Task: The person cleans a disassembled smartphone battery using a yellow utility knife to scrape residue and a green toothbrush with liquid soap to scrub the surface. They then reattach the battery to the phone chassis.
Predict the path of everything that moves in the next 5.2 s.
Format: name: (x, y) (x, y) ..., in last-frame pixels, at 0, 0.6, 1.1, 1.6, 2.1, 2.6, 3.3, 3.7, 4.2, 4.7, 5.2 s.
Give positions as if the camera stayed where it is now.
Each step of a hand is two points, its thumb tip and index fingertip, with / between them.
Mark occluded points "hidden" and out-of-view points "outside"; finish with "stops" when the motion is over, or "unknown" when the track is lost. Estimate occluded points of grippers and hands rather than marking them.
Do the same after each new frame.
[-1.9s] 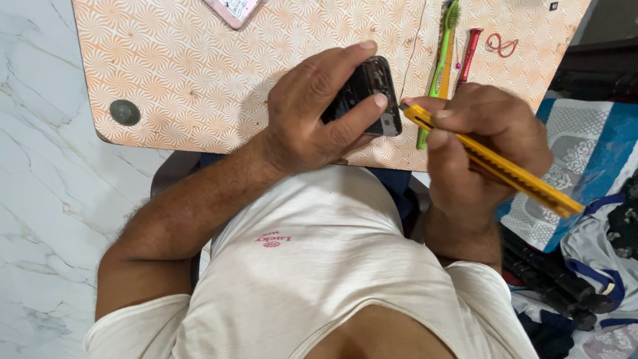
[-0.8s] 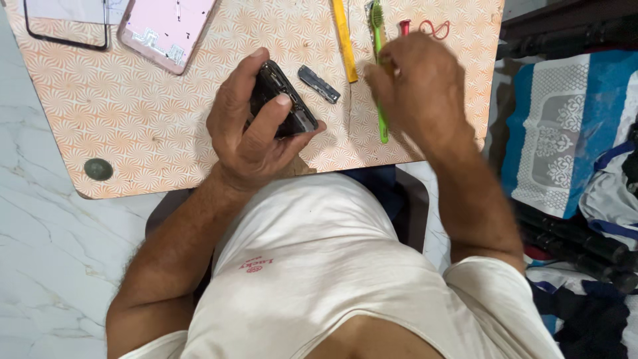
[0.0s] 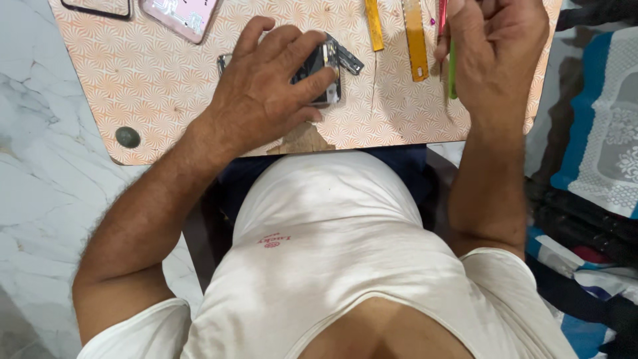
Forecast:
disassembled black smartphone: (294, 75) (301, 29) stops
green toothbrush: (454, 35) outside outside outside outside outside outside outside outside outside outside
left hand: (314, 120)/(330, 77) (344, 37)/outside outside outside outside outside outside outside outside outside outside
right hand: outside/(454, 14) outside outside outside outside outside outside outside outside outside outside

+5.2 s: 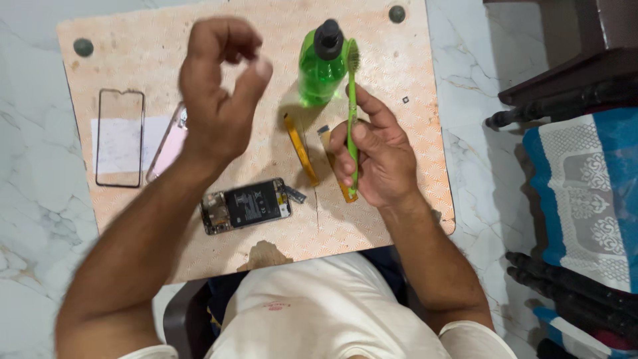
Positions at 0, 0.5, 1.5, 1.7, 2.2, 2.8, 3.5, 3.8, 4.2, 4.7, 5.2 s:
disassembled black smartphone: (246, 205) (247, 178) (235, 216) (230, 219) (231, 220) (228, 219) (239, 200) (235, 214) stops
green toothbrush: (352, 117) (338, 142) (324, 209) (315, 209) (304, 205) (298, 208) (308, 200) (307, 199) (297, 201) stops
left hand: (266, 70)/(257, 52) (269, 197)/(253, 141) (252, 234)/(242, 182) (245, 231)/(242, 184) (245, 231)/(240, 187) (256, 223)/(236, 181) (277, 204)/(238, 165) (280, 210)/(240, 179) (282, 218)/(239, 182) stops
right hand: (360, 128)/(351, 86) (343, 156)/(338, 124) (334, 219)/(321, 206) (325, 216)/(310, 206) (320, 210)/(296, 205) (311, 218)/(287, 211) (316, 212)/(294, 203) (321, 206)/(298, 199) (318, 205)/(290, 200) stops

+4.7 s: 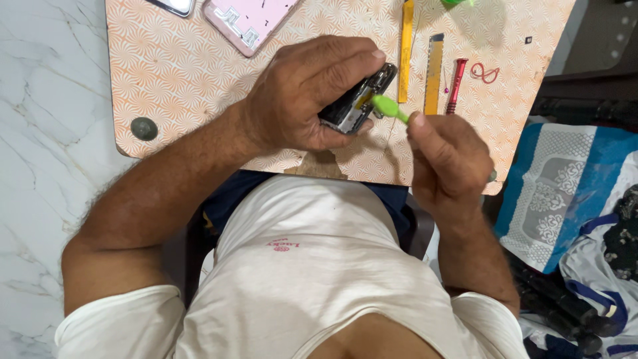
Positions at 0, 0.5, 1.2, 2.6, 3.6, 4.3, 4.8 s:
disassembled black smartphone: (354, 101) (354, 99) (382, 85) (380, 74) stops
green toothbrush: (407, 119) (410, 119) (448, 92) (441, 93) (432, 92) (434, 85) (432, 91)
left hand: (373, 123)/(381, 56) (374, 126)/(381, 57) (395, 86)/(419, 38) (395, 75)/(422, 20) (393, 72)/(420, 22) (394, 77)/(420, 25) (391, 73)/(415, 24)
right hand: (411, 130)/(413, 115) (414, 128)/(416, 115) (452, 108)/(456, 93) (442, 96)/(451, 91) (436, 98)/(446, 92) (435, 93)/(447, 86) (431, 94)/(444, 86)

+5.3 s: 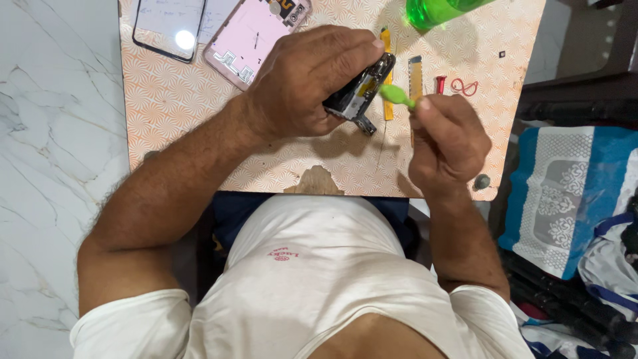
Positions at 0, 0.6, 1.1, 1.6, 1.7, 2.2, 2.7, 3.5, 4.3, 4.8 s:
green toothbrush: (413, 104) (406, 100) (410, 96) (405, 101) (401, 101) (395, 100) (394, 97) (396, 94) (411, 100) (400, 102)
right hand: (415, 109)/(418, 101) (409, 108)/(412, 98) (414, 105)/(418, 96) (406, 110)/(411, 99) (406, 109)/(411, 99) (386, 116)/(400, 100) (388, 107)/(399, 95) (394, 105)/(404, 95) (402, 108)/(413, 101) (395, 112)/(407, 103)

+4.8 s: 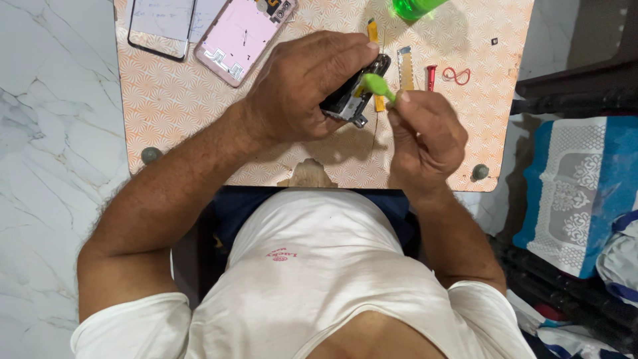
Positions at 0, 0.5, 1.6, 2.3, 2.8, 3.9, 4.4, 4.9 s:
disassembled black smartphone: (349, 92) (349, 90) (350, 90) (344, 105) (345, 114) (346, 115) (343, 100) (344, 95)
green toothbrush: (393, 98) (406, 96) (398, 97) (395, 116) (388, 125) (409, 103) (406, 118) (400, 111)
left hand: (367, 94)/(374, 46) (368, 91)/(375, 46) (369, 93)/(376, 50) (353, 83)/(366, 57) (347, 84)/(375, 64) (347, 91)/(373, 72) (353, 96)/(355, 42) (360, 102)/(358, 31)
right hand: (389, 108)/(399, 99) (397, 109)/(409, 101) (395, 108)/(406, 101) (414, 124)/(403, 113) (417, 132)/(395, 118) (422, 113)/(413, 102) (415, 125)/(413, 114) (406, 121)/(406, 109)

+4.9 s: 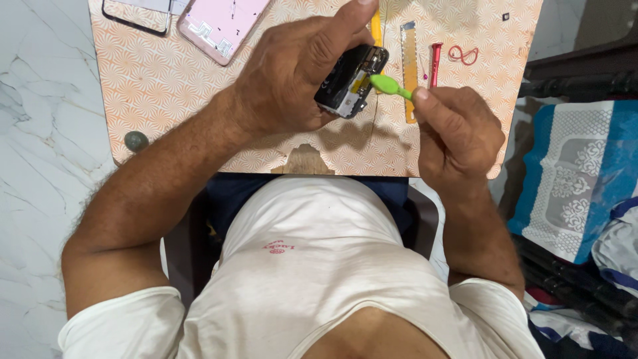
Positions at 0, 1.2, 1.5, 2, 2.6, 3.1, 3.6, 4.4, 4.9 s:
right hand: (416, 107)/(416, 94) (416, 105)/(416, 93) (418, 110)/(419, 99) (415, 107)/(415, 96) (411, 107)/(413, 97) (411, 106)/(416, 96) (411, 107)/(412, 96) (404, 101)/(410, 93) (411, 103)/(422, 96)

